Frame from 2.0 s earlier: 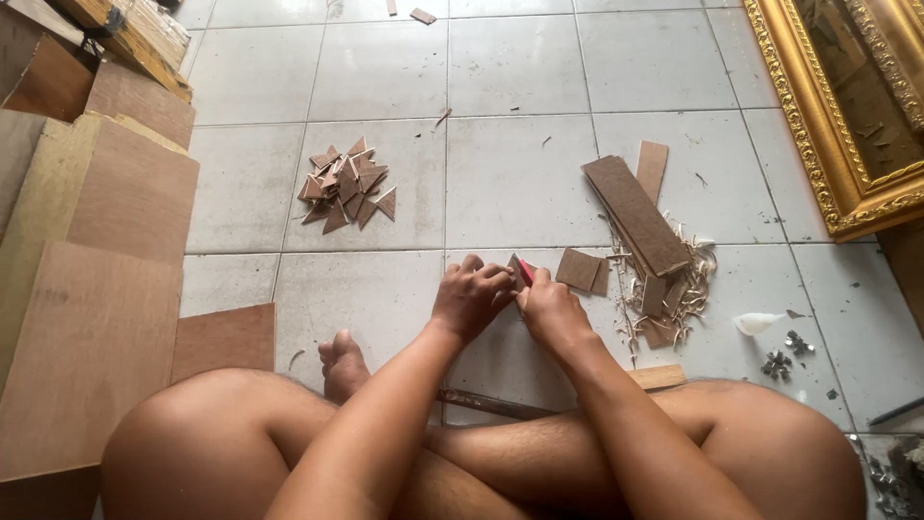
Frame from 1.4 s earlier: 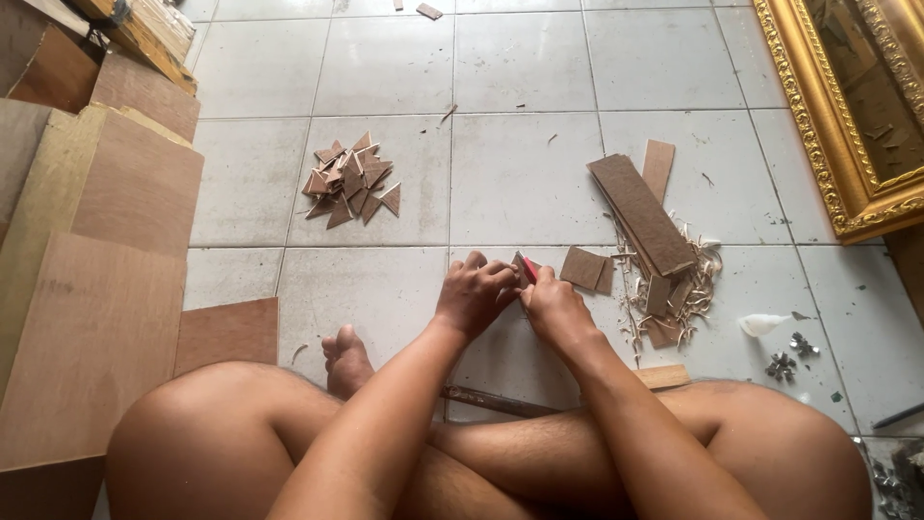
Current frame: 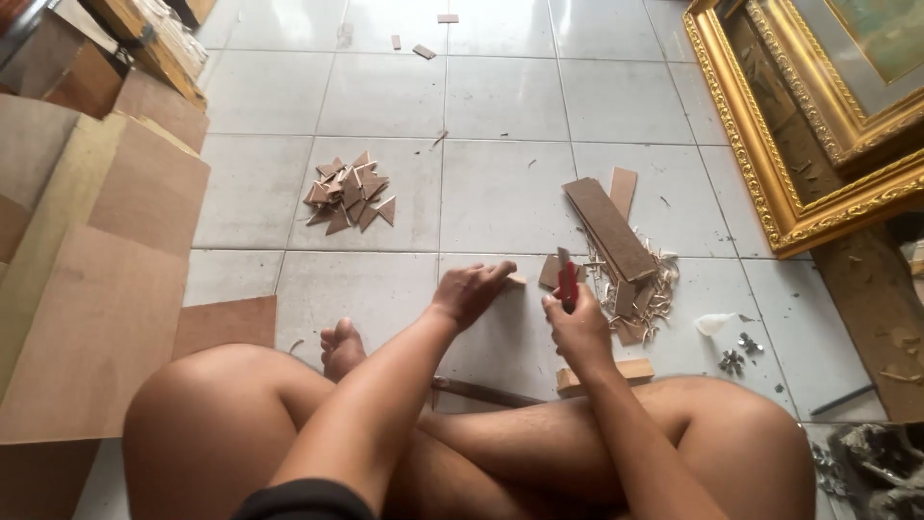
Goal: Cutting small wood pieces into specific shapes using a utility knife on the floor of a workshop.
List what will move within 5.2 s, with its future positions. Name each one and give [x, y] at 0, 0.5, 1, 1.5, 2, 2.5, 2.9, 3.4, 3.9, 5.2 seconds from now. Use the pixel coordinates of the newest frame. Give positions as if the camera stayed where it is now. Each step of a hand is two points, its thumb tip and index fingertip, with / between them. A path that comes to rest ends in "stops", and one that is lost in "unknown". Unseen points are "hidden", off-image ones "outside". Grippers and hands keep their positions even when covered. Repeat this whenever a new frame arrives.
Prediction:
red utility knife: [567, 280] [531, 276] [541, 281] [547, 264] [509, 294] [514, 308] [514, 307] [514, 304] [526, 273] [498, 307]
small brown plywood triangle: [513, 279] [499, 289] [492, 282] [502, 279] [487, 284] [486, 286] [485, 286] [486, 288] [497, 289] [474, 292]
small brown plywood triangle: hidden [502, 307] [529, 333] stops
left hand: [508, 285]/[506, 275] [499, 292]/[492, 287] [493, 269]/[491, 273] [501, 278]/[497, 276] [483, 287]/[488, 287] [481, 288]/[487, 289] [479, 291]/[485, 291] [479, 292]/[484, 289] [495, 287]/[495, 297] [467, 291]/[472, 302]
right hand: [548, 298]/[554, 301] [511, 297]/[516, 290] [533, 300]/[536, 294] [519, 280]/[527, 278] [511, 308]/[517, 310] [519, 325]/[530, 324] [519, 324]/[530, 324] [516, 319]/[527, 320] [508, 289]/[512, 287] [496, 302]/[516, 330]

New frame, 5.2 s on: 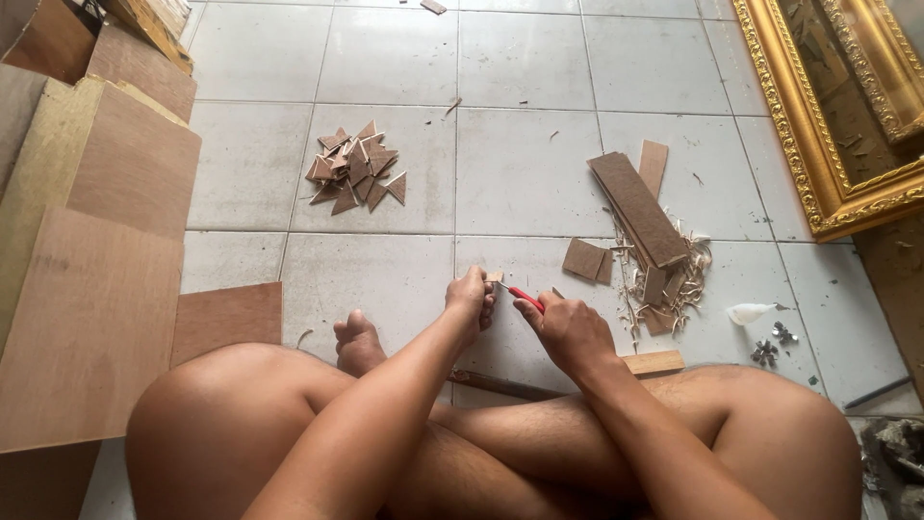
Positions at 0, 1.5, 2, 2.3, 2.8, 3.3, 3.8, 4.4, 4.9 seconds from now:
red utility knife: [524, 298] [520, 294] [520, 288] [519, 285] [515, 280] [575, 273] [581, 260] [586, 266] [578, 262]
small brown plywood triangle: [494, 277] [493, 280] [493, 282] [494, 278] [493, 278] [532, 290] [542, 276] [512, 267] [515, 267]
left hand: [486, 276]/[491, 288] [484, 277]/[492, 287] [485, 276]/[492, 286] [485, 276]/[494, 285] [485, 277]/[493, 289] [527, 287]/[513, 301] [545, 264]/[541, 277] [535, 270]/[525, 273] [543, 270]/[536, 273]
right hand: [523, 293]/[543, 322] [514, 292]/[537, 316] [515, 286]/[539, 308] [513, 282]/[539, 304] [519, 280]/[531, 311] [546, 280]/[551, 286] [559, 261]/[551, 276] [566, 272]/[574, 289] [549, 271]/[550, 280]

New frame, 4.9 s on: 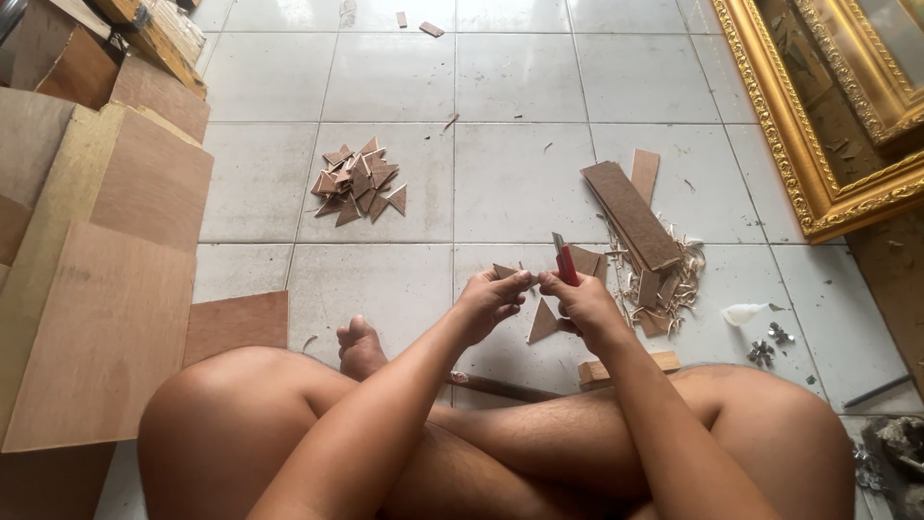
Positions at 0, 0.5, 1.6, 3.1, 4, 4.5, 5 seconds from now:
red utility knife: [566, 264] [566, 261] [584, 257] [527, 312] [523, 313] [520, 311] [519, 306]
small brown plywood triangle: [507, 272] [512, 269] [519, 273] [488, 293] stops
left hand: [534, 273]/[527, 277] [531, 266]/[527, 272] [539, 287]/[528, 282] [479, 291]/[489, 301] [479, 294]/[488, 303] [489, 299]/[488, 306] [488, 294]/[488, 306]
right hand: [538, 273]/[541, 283] [544, 261]/[539, 273] [555, 257]/[554, 267] [507, 296]/[533, 344] [507, 297]/[535, 346] [502, 292]/[532, 340] [501, 290]/[530, 333]

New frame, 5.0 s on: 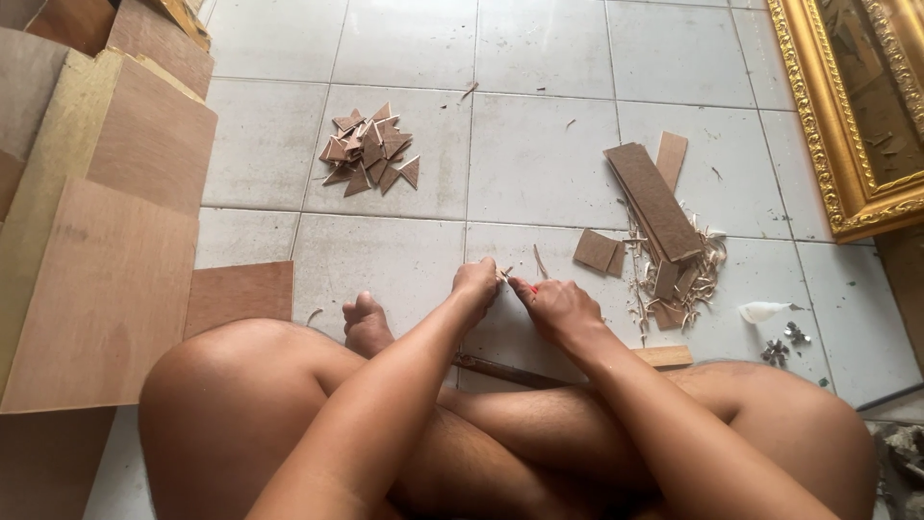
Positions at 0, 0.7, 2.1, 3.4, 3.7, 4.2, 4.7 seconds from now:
red utility knife: [531, 289] [529, 276] [588, 249] [588, 236] [583, 232] [557, 247] [566, 237]
small brown plywood triangle: [501, 274] [503, 271] [405, 183] stops
small brown plywood triangle: [552, 310] [552, 310] [552, 310] [575, 244] [544, 237] [516, 252] [524, 232]
left hand: [498, 274]/[497, 286] [495, 264]/[504, 285] [533, 279]/[524, 276] [473, 218]/[480, 230] [506, 229]/[530, 272] [513, 239]/[518, 257] [504, 223]/[513, 236]
right hand: [514, 272]/[540, 317] [525, 269]/[539, 312] [562, 273]/[574, 266] [571, 255]/[575, 262] [554, 237]/[554, 237] [520, 263]/[531, 257] [537, 249]/[534, 249]

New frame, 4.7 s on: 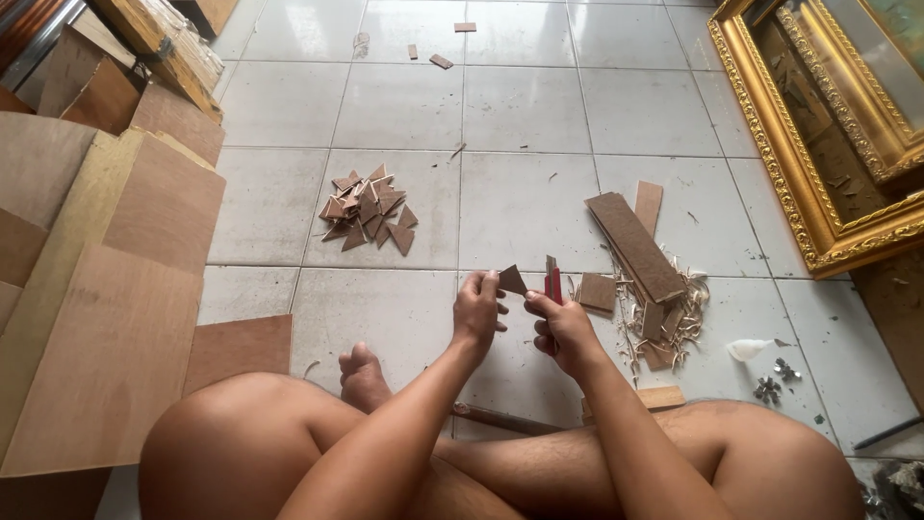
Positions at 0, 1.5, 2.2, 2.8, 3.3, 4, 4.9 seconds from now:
red utility knife: [553, 283] [528, 303] [535, 286] [544, 291] [556, 290] [516, 304] [514, 300]
small brown plywood triangle: [513, 280] [497, 288] [514, 310] [506, 289] [513, 291] [498, 293] [494, 295]
left hand: [493, 272]/[503, 283] [495, 294]/[506, 296] [511, 306]/[515, 329] [499, 288]/[512, 285] [497, 303]/[499, 280] [490, 297]/[499, 300] [486, 302]/[499, 300]
right hand: [526, 295]/[524, 295] [520, 308]/[525, 324] [522, 300]/[523, 307] [520, 295]/[524, 300] [525, 295]/[527, 304] [512, 302]/[518, 328] [515, 303]/[524, 327]

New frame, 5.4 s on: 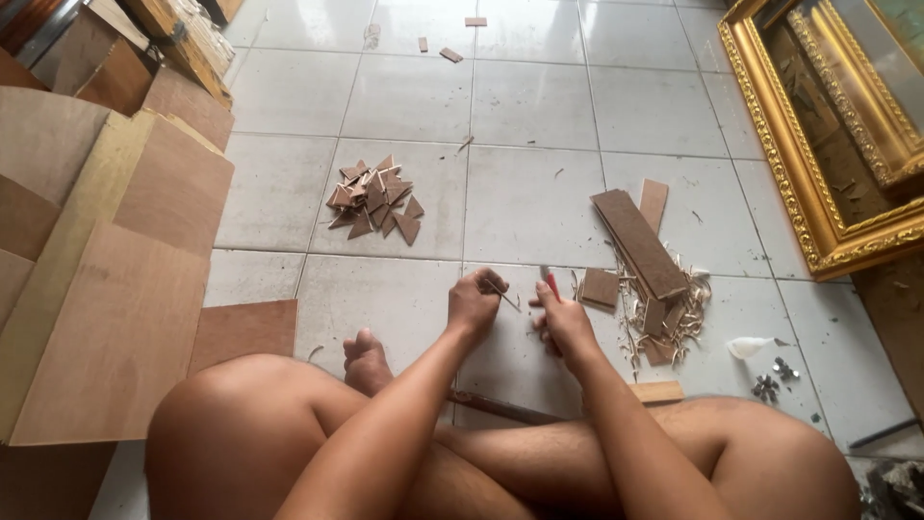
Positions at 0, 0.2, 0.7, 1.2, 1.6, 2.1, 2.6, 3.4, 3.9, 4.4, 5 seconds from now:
red utility knife: [552, 285] [539, 294] [530, 296] [544, 315] [523, 314] [521, 315] stops
left hand: [501, 287]/[508, 289] [500, 303]/[511, 291] [497, 290]/[507, 311] [480, 296]/[497, 312] stops
right hand: [540, 285]/[532, 306] [521, 299]/[516, 311] [511, 295]/[511, 322] [533, 306]/[550, 342] [515, 306]/[536, 342] [513, 307]/[534, 343] stops

